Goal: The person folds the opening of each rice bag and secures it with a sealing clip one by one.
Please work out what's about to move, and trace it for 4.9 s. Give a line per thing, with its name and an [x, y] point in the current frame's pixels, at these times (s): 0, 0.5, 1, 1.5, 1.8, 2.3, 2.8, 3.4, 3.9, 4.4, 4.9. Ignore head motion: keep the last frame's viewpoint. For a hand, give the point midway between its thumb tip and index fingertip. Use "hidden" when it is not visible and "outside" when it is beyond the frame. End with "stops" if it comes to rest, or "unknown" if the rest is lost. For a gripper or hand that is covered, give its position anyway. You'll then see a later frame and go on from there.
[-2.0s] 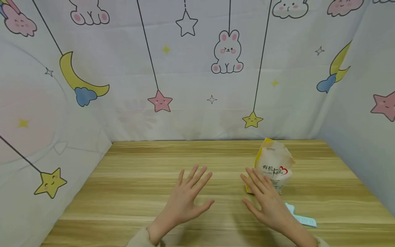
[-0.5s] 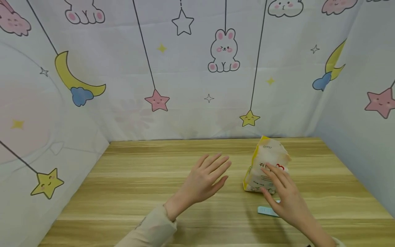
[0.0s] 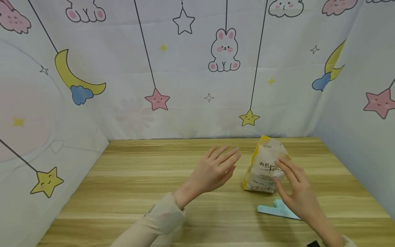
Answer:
left hand: [233, 160] [240, 149] [245, 141] [259, 137] [265, 134] [272, 137] [285, 141] [285, 148] [283, 150] [282, 150] [279, 151]
right hand: [270, 169] [278, 163] [288, 157] [292, 154] [292, 153] [289, 151] [285, 151] [284, 154] [284, 153] stops

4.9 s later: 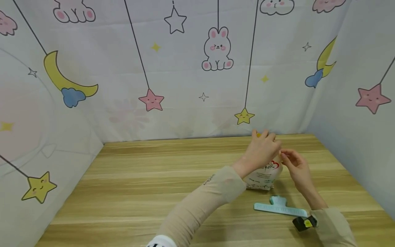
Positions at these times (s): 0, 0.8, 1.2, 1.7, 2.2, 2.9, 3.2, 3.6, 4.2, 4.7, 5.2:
right hand: [276, 153] [276, 153] [275, 152] [275, 152] [275, 153] [275, 154] [278, 156] [280, 158] [278, 179] [271, 194] [269, 200]

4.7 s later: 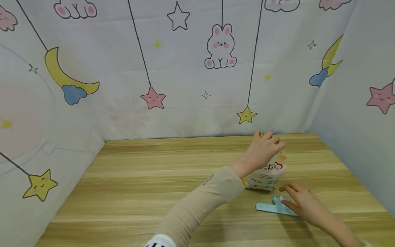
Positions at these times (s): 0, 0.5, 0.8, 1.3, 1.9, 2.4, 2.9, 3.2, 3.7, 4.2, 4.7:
light blue sealing clip: [280, 207] [280, 207] [280, 207] [281, 207] [282, 205] [286, 202] [297, 193] [304, 183] [305, 166] [300, 153] [293, 150]
left hand: [273, 147] [274, 147] [274, 146] [275, 146] [274, 144] [274, 145] [274, 145] [274, 145] [273, 144] [276, 140] [279, 138]
right hand: [274, 195] [272, 200] [272, 202] [274, 202] [274, 201] [279, 198] [291, 190] [300, 182] [306, 164] [302, 151] [296, 148]

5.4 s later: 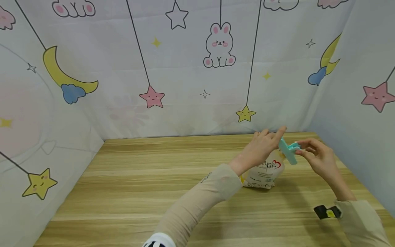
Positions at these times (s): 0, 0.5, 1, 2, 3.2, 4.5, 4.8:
right hand: [291, 147] [289, 145] [286, 143] [285, 141] [282, 151] stops

